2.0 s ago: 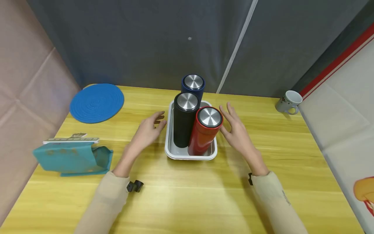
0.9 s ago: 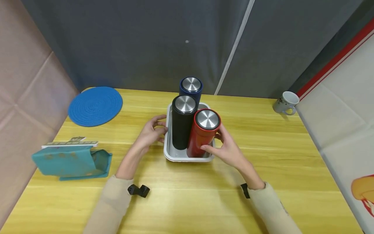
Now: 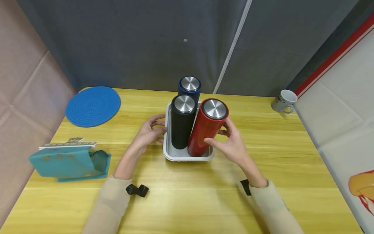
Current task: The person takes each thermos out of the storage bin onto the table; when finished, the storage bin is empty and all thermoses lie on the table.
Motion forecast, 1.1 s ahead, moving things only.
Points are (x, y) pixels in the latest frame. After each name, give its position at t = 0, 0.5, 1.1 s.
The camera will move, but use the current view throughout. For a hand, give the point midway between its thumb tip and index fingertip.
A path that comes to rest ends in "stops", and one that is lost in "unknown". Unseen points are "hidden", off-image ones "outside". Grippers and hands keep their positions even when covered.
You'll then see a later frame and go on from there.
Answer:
red thermos: (207, 127) (224, 107) (246, 100)
right hand: (209, 127) (227, 107) (250, 96)

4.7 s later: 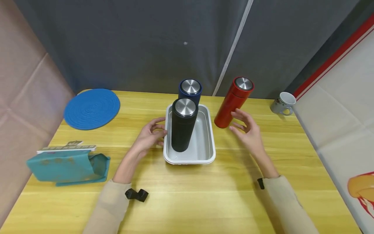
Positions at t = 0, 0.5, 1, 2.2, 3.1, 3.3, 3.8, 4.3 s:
navy blue thermos: (191, 97) (191, 97) (191, 97) (192, 96) (197, 96) (199, 95) (203, 96) (209, 95)
right hand: (234, 119) (210, 114) (197, 108) (193, 105) (198, 101) (201, 99) (205, 96) (210, 95)

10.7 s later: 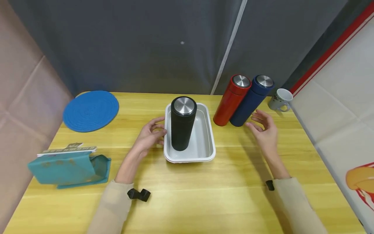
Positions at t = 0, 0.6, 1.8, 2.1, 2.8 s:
black thermos: (182, 124) (182, 124) (182, 124) (183, 123) (192, 116)
right hand: (252, 117) (215, 123) (183, 122) (184, 122) (193, 113)

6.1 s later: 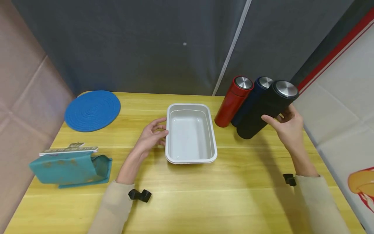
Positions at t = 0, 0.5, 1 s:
black thermos: (266, 110) (278, 111) (278, 109)
right hand: (270, 108) (283, 108) (283, 105)

